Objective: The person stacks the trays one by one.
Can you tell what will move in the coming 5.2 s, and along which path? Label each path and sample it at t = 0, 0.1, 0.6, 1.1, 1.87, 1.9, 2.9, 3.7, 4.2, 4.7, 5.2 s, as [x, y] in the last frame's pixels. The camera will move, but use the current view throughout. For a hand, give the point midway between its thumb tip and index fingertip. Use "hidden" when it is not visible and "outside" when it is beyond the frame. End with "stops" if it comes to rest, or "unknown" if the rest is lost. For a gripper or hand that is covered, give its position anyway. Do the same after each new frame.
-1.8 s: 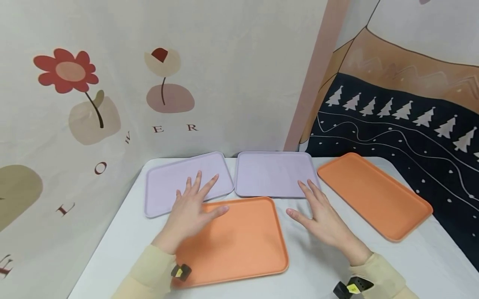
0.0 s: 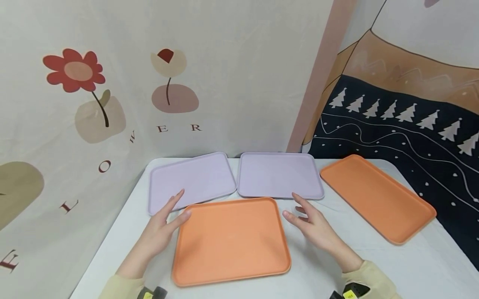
orange plastic tray: [233, 240] [233, 240] [233, 240] [233, 240] [232, 241] [232, 241] [231, 240] [232, 238] [236, 235] [242, 229] [252, 225]
left hand: [179, 200] [178, 202] [176, 207] [172, 210] [171, 223] [171, 224] [172, 231] [172, 227] [174, 222] [179, 215] [187, 209]
right hand: [282, 203] [281, 204] [278, 208] [274, 214] [273, 219] [274, 220] [274, 225] [278, 222] [283, 219] [293, 214] [305, 211]

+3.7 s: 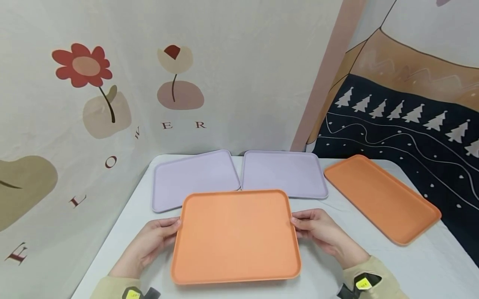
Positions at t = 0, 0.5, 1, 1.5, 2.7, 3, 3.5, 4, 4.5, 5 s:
orange plastic tray: [237, 236] [240, 233] [247, 227] [257, 223] [280, 220] [284, 220] [289, 222] [294, 225] [297, 230] [297, 231]
left hand: [176, 223] [179, 219] [184, 212] [192, 206] [214, 200] [219, 200] [224, 202] [229, 207] [234, 213] [235, 215]
right hand: [282, 220] [287, 217] [298, 212] [310, 210] [334, 210] [337, 211] [341, 212] [343, 216] [344, 220] [342, 222]

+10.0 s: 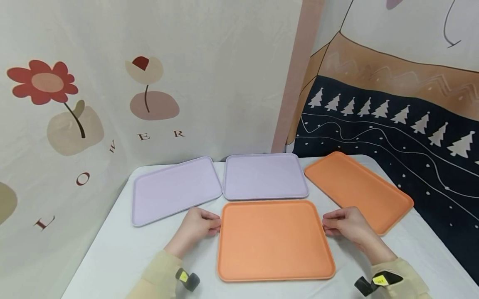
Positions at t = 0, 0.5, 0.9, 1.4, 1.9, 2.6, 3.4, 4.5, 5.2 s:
left hand: [214, 223] [214, 210] [212, 198] [214, 187] [216, 181] [217, 177] stops
right hand: [318, 221] [315, 211] [313, 203] [311, 195] [307, 188] [302, 185] [303, 185] [304, 185] [307, 184]

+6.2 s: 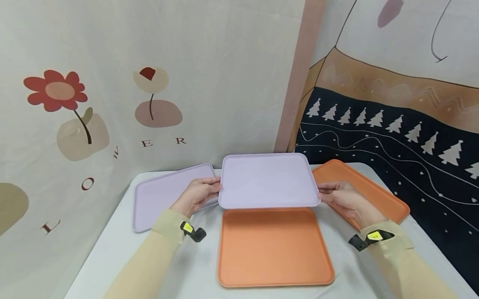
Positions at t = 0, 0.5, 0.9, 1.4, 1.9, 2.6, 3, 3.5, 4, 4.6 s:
lavender plastic tray: [268, 180] [269, 181] [269, 186] [270, 194] [270, 204] [271, 217] [272, 226] [272, 234] [272, 239] [272, 242]
left hand: [215, 183] [214, 184] [214, 188] [212, 196] [211, 206] [212, 220] [213, 229] [212, 238] [213, 241] [212, 245]
right hand: [310, 191] [311, 195] [313, 201] [314, 208] [316, 219] [319, 233] [320, 241] [320, 248] [321, 255] [321, 256]

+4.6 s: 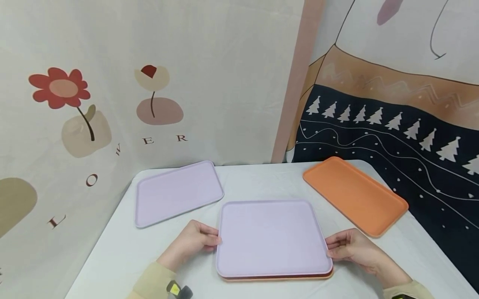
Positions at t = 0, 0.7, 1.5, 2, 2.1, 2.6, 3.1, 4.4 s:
left hand: [213, 240] [215, 242] [214, 227] [224, 202] [227, 199] [241, 189] [258, 184] [276, 183]
right hand: [320, 251] [322, 252] [330, 245] [346, 232] [350, 230] [370, 226] [384, 226] [390, 221]

